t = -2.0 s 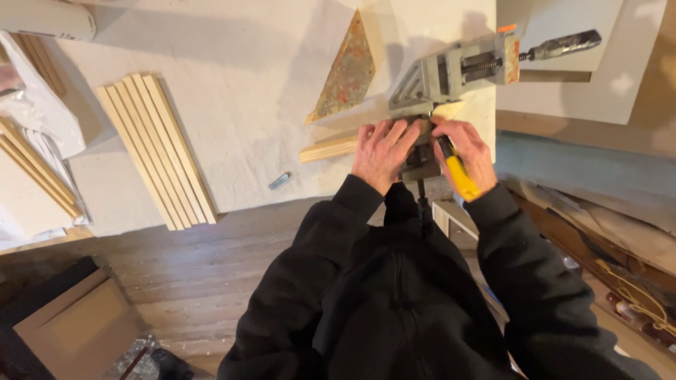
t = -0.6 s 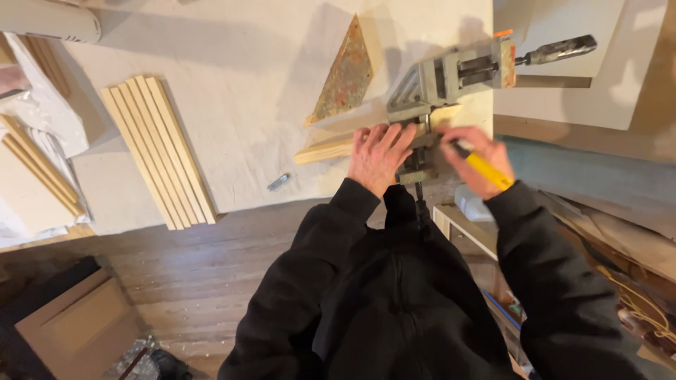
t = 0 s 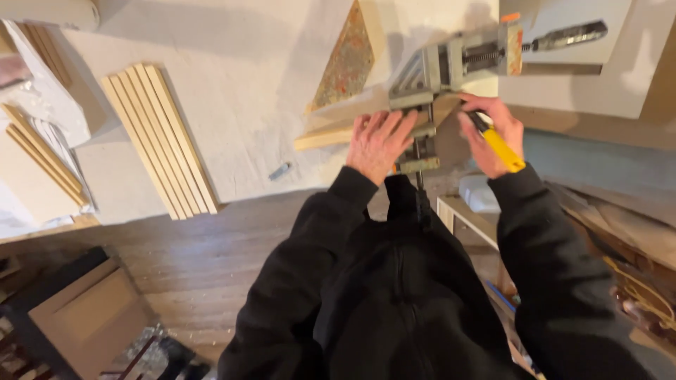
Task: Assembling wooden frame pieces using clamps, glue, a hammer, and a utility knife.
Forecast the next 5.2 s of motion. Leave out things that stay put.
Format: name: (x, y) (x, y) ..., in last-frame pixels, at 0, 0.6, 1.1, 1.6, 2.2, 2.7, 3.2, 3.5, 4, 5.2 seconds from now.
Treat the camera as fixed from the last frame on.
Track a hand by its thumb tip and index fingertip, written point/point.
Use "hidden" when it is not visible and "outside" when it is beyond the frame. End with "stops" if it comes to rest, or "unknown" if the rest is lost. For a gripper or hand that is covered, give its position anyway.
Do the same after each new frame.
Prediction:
yellow and black utility knife: (494, 140) (529, 180) (524, 147) (501, 131) (510, 126) (534, 167) (497, 138) (493, 135) (494, 137) (525, 101)
left hand: (406, 142)/(412, 114) (453, 185)/(449, 175) (424, 147)/(427, 120) (415, 139)/(430, 109) (417, 139)/(428, 108) (445, 165)/(444, 156) (420, 135)/(429, 106) (416, 138)/(429, 106) (417, 138)/(431, 109) (418, 139)/(435, 107)
right hand: (453, 130)/(457, 122) (487, 179)/(491, 168) (478, 135)/(483, 126) (458, 124)/(463, 117) (465, 107)/(469, 99) (485, 166)/(485, 158) (453, 121)/(458, 113) (451, 121)/(456, 114) (452, 116)/(454, 109) (480, 112)/(485, 102)

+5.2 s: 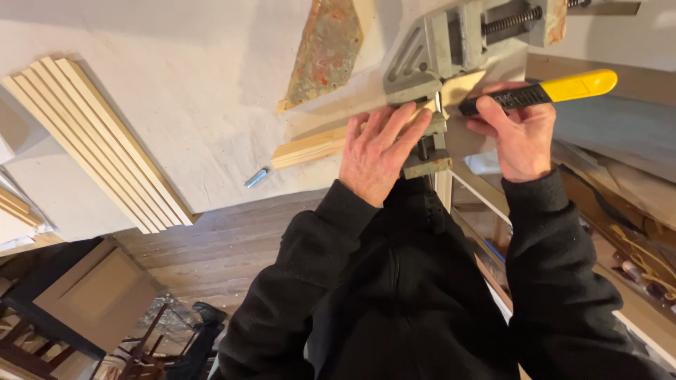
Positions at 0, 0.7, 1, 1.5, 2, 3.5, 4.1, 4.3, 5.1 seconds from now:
yellow and black utility knife: (539, 93) (538, 94) (537, 90) (540, 103) (535, 107) (565, 138) (431, 199) (422, 241) (424, 248)
left hand: (407, 148)/(426, 111) (407, 143)/(431, 112) (407, 141)/(430, 111) (409, 140)/(431, 111) (412, 141)/(432, 111) (424, 150)/(432, 115) (385, 235)/(382, 226) (374, 260)/(374, 249) (374, 268)/(374, 256)
right hand: (482, 106)/(489, 93) (483, 102)/(487, 93) (486, 97)/(489, 90) (486, 101)/(490, 92) (486, 99)/(490, 92) (516, 130)/(522, 122) (458, 150)/(452, 96) (461, 130)/(447, 109) (455, 134)/(444, 107)

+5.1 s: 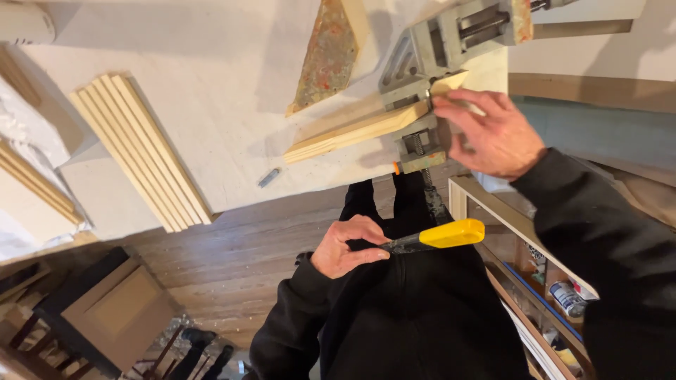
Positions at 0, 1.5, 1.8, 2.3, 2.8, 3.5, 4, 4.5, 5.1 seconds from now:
yellow and black utility knife: (431, 237) (428, 239) (428, 239) (428, 243) (418, 230) (287, 120) (179, 29) stops
left hand: (384, 256)/(383, 246) (381, 262)/(381, 249) (382, 263)/(382, 251) (384, 268)/(382, 256) (379, 262)/(376, 252) (347, 271)/(339, 263) (216, 274)/(213, 262) (178, 256)/(177, 247) (205, 251)/(205, 255)
right hand: (459, 132)/(446, 106) (463, 126)/(477, 121) (453, 114)/(450, 93) (454, 112)/(459, 104) (496, 144)/(504, 136) (389, 270)/(359, 245) (200, 45)/(177, 28) (230, 84)/(218, 73) (289, 225)/(281, 214)

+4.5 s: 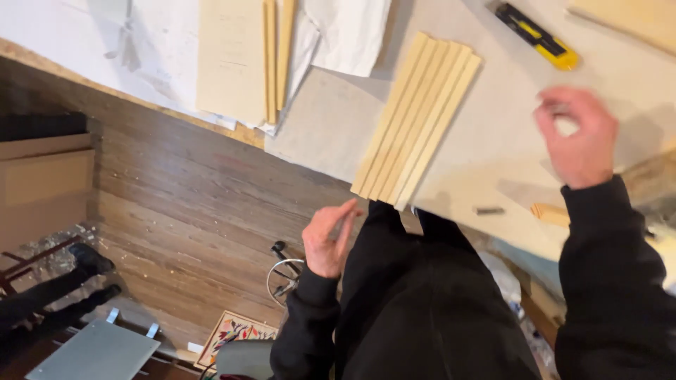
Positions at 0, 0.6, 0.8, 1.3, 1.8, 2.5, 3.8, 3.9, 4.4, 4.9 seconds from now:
L-shaped wooden frame piece: (439, 132) (439, 132) (439, 132) (439, 132) (427, 122) (393, 212) (230, 255) (228, 259) (244, 299) outside
wooden sanding block: (630, 19) (630, 19) (630, 19) (630, 19) (630, 19) (630, 19) (630, 19) (630, 19) (556, 19) (385, 220)
left hand: (348, 213)/(353, 204) (370, 223)/(366, 227) (377, 244)/(380, 254) (380, 247)/(393, 230) (412, 152)/(405, 130) (382, 223)/(390, 204) (281, 207)/(269, 189) (285, 209)/(273, 191) (310, 231)/(295, 212) (320, 296)/(299, 282)
right hand: (538, 115)/(541, 101) (459, 248)/(451, 232) (470, 264)/(446, 248) outside/(412, 326) (526, 294)/(509, 284) (542, 257)/(525, 247) (518, 56)/(540, 32) (578, 13)/outside (543, 68)/(556, 26) (392, 276)/(351, 260)

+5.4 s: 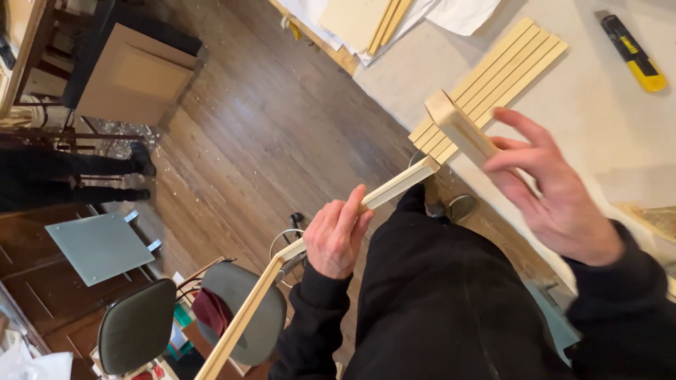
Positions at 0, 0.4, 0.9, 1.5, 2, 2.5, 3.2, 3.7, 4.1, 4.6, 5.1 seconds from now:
L-shaped wooden frame piece: (298, 248) (302, 246) (307, 243) (309, 243) (308, 247) (303, 250) (294, 253) (307, 263) (317, 260) stops
wooden sanding block: (481, 148) (449, 132) (452, 136) (438, 146) (481, 129) (506, 193) (514, 163) (443, 208) (476, 165) (481, 161) (550, 151)
left hand: (372, 208)/(361, 182) (378, 216)/(367, 189) (384, 215)/(373, 189) (385, 215)/(375, 189) (384, 213)/(374, 188) (376, 214)/(368, 190) (363, 214)/(353, 191) (377, 227)/(380, 204) (382, 209)/(381, 189) stops
right hand: (501, 175)/(495, 159) (449, 178)/(430, 158) (453, 185)/(438, 163) (450, 186)/(431, 174) (501, 188)/(485, 166) (517, 234)/(507, 204) (530, 207)/(516, 182) (431, 252)/(412, 249) (469, 203)/(467, 192) (497, 187)/(510, 180) (545, 181)/(558, 163)

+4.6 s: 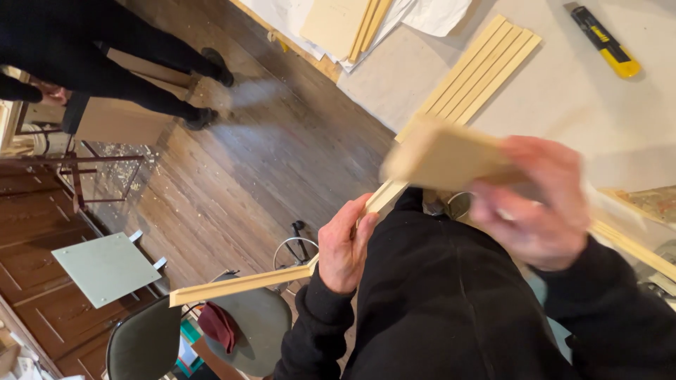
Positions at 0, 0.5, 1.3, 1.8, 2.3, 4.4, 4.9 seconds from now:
L-shaped wooden frame piece: (311, 269) (307, 267) (299, 264) (300, 256) (297, 235) (377, 211) (468, 183)
wooden sanding block: (470, 164) (534, 151) (449, 186) (457, 189) (481, 126) hidden hidden
left hand: (373, 212)/(371, 194) (372, 210)/(371, 194) (369, 214)/(372, 201) (370, 212)/(372, 203) (378, 206)/(371, 180) (481, 235)/(486, 206) (559, 203)/(586, 171)
right hand: (481, 189)/(491, 181) (529, 181)/(539, 162) (440, 211)/(427, 208) (446, 209)/(439, 208) (503, 175)/(508, 136) unknown

